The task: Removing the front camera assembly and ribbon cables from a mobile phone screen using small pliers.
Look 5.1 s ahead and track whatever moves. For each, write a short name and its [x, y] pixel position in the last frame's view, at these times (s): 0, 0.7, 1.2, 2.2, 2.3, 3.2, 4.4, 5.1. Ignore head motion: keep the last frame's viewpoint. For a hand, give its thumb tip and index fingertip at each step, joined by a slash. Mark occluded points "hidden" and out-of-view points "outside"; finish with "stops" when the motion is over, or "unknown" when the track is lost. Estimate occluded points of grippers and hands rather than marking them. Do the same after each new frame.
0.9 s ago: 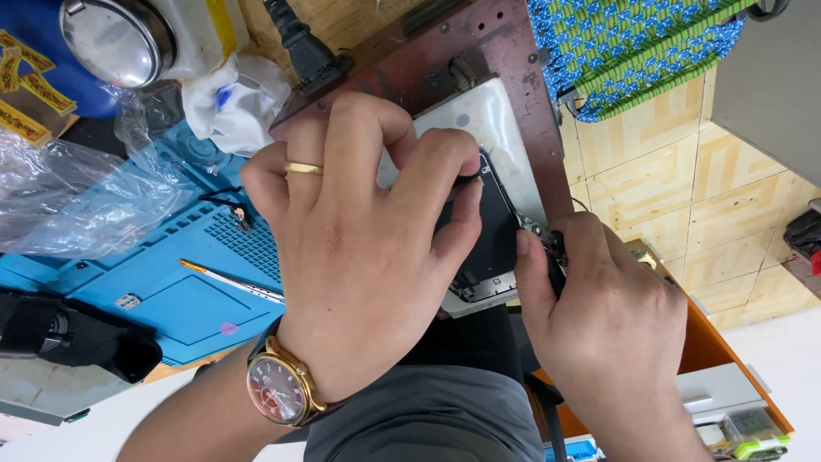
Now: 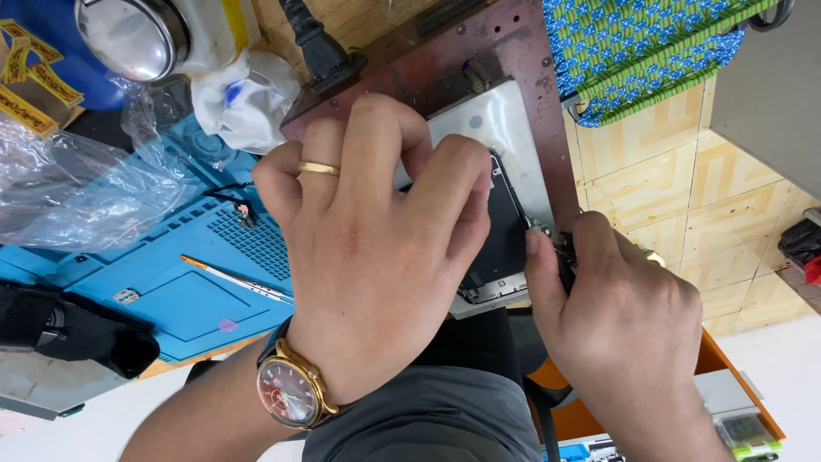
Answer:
small black-handled cutting pliers: [555, 244] [559, 243] [560, 242] [588, 235] [591, 236] [603, 228] [649, 245] [727, 307]
thin black screen frame strip: [517, 205] [516, 206] [517, 206] [551, 220] [554, 221] [563, 254] [583, 265] [573, 251]
left hand: [442, 164]/[450, 191] [439, 159]/[447, 193] [439, 156]/[445, 193] [435, 177]/[460, 198] [430, 201]/[470, 209] [534, 287]/[485, 267] [512, 284]/[493, 269] [499, 285]/[490, 275]
right hand: [539, 238]/[579, 255] [541, 237]/[583, 259] [544, 237]/[585, 262] [578, 233]/[612, 261] [579, 235]/[610, 255] [612, 234]/[641, 267] [656, 248]/[673, 279] [668, 314]/[693, 240]

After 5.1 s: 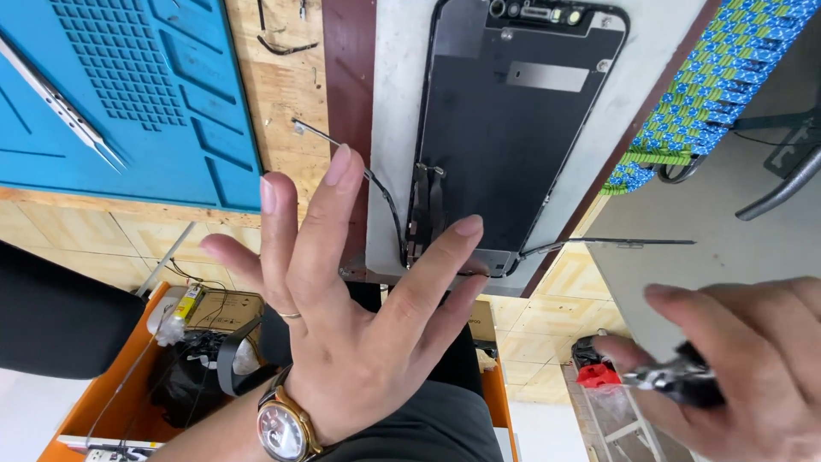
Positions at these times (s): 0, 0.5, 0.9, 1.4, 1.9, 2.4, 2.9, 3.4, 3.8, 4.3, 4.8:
small black-handled cutting pliers: [676, 379] [579, 346] [651, 374] [617, 290] [607, 290] [609, 298] [605, 307] [576, 310] [567, 299] [565, 300] [636, 395]
thin black screen frame strip: [605, 240] [605, 240] [605, 240] [547, 249] [541, 253] [541, 254] [545, 248] [545, 248] [546, 243] [544, 246] hidden
left hand: [468, 251]/[473, 229] [463, 255]/[479, 235] [463, 264]/[477, 247] [456, 256]/[470, 251] [478, 258]/[503, 223] [486, 242]/[504, 232] [484, 239]/[501, 237] [481, 239]/[497, 239] [476, 237]/[500, 240] [466, 224]/[499, 245] [501, 356]/[507, 342]
right hand: [604, 366]/[672, 297] [558, 354]/[573, 309] [635, 308]/[629, 298] [574, 258]/[574, 222] [576, 238]/[568, 240] [584, 246]/[575, 248] [592, 248]/[576, 240] [578, 247]/[582, 246] [559, 275]/[583, 234] [576, 272]/[595, 246] [589, 336]/[583, 335]

